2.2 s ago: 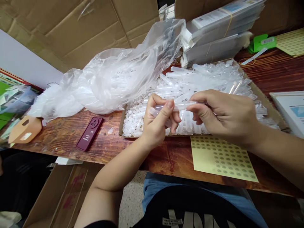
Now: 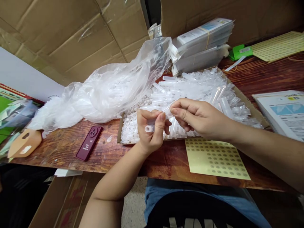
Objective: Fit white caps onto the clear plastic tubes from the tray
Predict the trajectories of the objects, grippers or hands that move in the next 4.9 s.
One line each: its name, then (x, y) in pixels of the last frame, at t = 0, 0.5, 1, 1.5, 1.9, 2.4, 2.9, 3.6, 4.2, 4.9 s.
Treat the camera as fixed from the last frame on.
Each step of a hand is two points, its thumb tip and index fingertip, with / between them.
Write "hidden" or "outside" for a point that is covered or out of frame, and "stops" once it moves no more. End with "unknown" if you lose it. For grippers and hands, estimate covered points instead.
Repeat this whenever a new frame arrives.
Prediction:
clear plastic tube: (167, 111) (193, 72) hidden hidden hidden hidden hidden hidden hidden hidden
clear plastic tube: (151, 128) (145, 111) (117, 101) (106, 137) (117, 144) (125, 145) (122, 146) (126, 145) (122, 150) (130, 143)
left hand: (164, 115)/(156, 120) (157, 104)/(145, 98) (105, 85)/(110, 83) (97, 128)/(111, 127) (119, 145)/(121, 135) (130, 144)/(128, 133) (124, 146)/(125, 133) (128, 148)/(127, 144) (127, 153)/(124, 149) (131, 147)/(128, 142)
right hand: (164, 113)/(173, 120) (193, 72)/(196, 72) (172, 103)/(171, 99) (145, 122)/(144, 129) (144, 125)/(143, 130) (143, 123)/(139, 124) (147, 129)/(145, 133) (120, 144)/(126, 138) (116, 148)/(126, 143) (144, 128)/(140, 128)

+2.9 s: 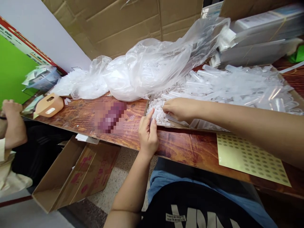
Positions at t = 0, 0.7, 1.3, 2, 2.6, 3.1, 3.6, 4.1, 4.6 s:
clear plastic tube: (152, 120) (155, 121) (155, 123) (159, 120) (166, 126) (181, 143) (202, 149) (222, 141) hidden
left hand: (155, 120)/(156, 109) (158, 124)/(155, 121) (157, 127)/(153, 124) (160, 123)/(156, 119) (167, 128)/(163, 128) (182, 146)/(177, 144) (203, 154)/(192, 152) (219, 146)/(214, 144) (187, 118)/(186, 118)
right hand: (172, 114)/(168, 117) (158, 115)/(162, 112) (154, 118)/(162, 117) (174, 110)/(170, 109) (174, 122)/(173, 123) (192, 143)/(191, 146) unknown

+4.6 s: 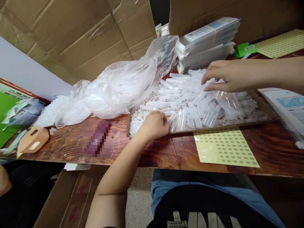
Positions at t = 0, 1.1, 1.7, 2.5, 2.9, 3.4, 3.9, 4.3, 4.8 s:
clear plastic tube: hidden (163, 151) (138, 138) (146, 134) (150, 142) (153, 145) (146, 141) (140, 139) (143, 138)
left hand: (167, 125)/(165, 126) (168, 152)/(165, 146) (144, 138)/(136, 138) (142, 140)/(145, 133) (152, 142)/(154, 139) (154, 146)/(156, 144) (147, 141)/(149, 141) (139, 141)/(142, 141) (140, 141)/(140, 146)
right hand: (201, 88)/(203, 85) (156, 117)/(154, 121) (151, 119)/(153, 121) (151, 124)/(152, 125) (158, 135)/(161, 143) (164, 139)/(168, 147) (160, 126)/(159, 125) (154, 119)/(152, 121) (153, 125)/(151, 125)

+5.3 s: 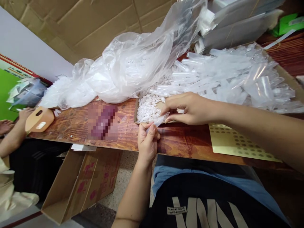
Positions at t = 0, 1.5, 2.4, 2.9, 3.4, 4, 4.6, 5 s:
clear plastic tube: (158, 122) (162, 129) hidden hidden hidden hidden hidden hidden
clear plastic tube: hidden hidden hidden hidden hidden (174, 49) (204, 114) (207, 104)
bunch of clear plastic tubes: hidden hidden hidden hidden hidden (164, 74) (210, 140) (204, 138)
small white cap: hidden hidden hidden hidden hidden (230, 51) (257, 68) (237, 82)
left hand: (157, 125)/(150, 131) (166, 133)/(161, 132) (140, 79)/(137, 71) unknown
right hand: (167, 118)/(164, 120) (162, 121)/(174, 127) (200, 74)/(199, 66) (178, 111)/(171, 111) (178, 105)/(174, 109) (228, 51)/(232, 47) (249, 70)/(259, 64) (250, 72)/(235, 78)

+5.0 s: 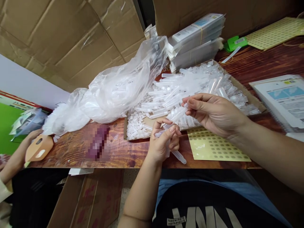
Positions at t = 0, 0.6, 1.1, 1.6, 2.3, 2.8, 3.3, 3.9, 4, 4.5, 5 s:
clear plastic tube: (171, 123) (171, 131) (163, 140) (137, 143) (137, 145) (141, 145) (144, 143) (145, 142) (148, 135) hidden hidden
bunch of clear plastic tubes: (175, 152) (180, 159) (176, 164) (148, 164) (145, 162) (149, 163) (150, 163) (151, 163) (148, 161) (135, 156) (140, 157)
small white cap: (186, 105) (177, 126) hidden hidden hidden hidden hidden hidden hidden hidden hidden
left hand: (176, 127)/(169, 123) (176, 130)/(175, 130) (169, 136)/(168, 136) (137, 143)/(140, 139) (136, 142)/(140, 139) (142, 143)/(145, 140) (142, 142)/(145, 139) (144, 143)/(145, 138) (140, 142)/(141, 136) (118, 139)/(125, 139) (142, 144)/(141, 146)
right hand: (187, 101)/(187, 101) (177, 125)/(181, 126) (167, 136)/(170, 140) (144, 124)/(143, 129) (147, 126)/(147, 126) (146, 140)/(156, 143) (147, 141)/(154, 142) unknown

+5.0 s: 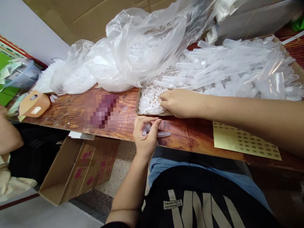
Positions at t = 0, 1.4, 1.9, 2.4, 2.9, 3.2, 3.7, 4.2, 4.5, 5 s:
bunch of clear plastic tubes: (153, 132) (157, 127) (170, 120) (167, 124) (161, 122) (163, 123) (165, 125) (166, 127) (172, 129) (172, 129)
small white cap: hidden (181, 119) (184, 110) (177, 118) (170, 112) (172, 114) (174, 117) hidden hidden hidden
left hand: (159, 119)/(155, 121) (159, 126)/(164, 117) (178, 118)/(173, 118) (180, 123)/(172, 124) (175, 119)/(161, 121) (174, 123)/(163, 122) (177, 123)/(163, 123) (180, 127)/(166, 125) (181, 129)/(170, 128) (178, 131)/(171, 129)
right hand: (166, 106)/(167, 113) (182, 123)/(189, 125) (186, 112)/(186, 116) (177, 116)/(183, 121) (158, 96)/(159, 98) (162, 98)/(161, 101) (161, 103)/(162, 105) (177, 119)/(178, 131) (183, 121)/(185, 132) (181, 123)/(184, 138)

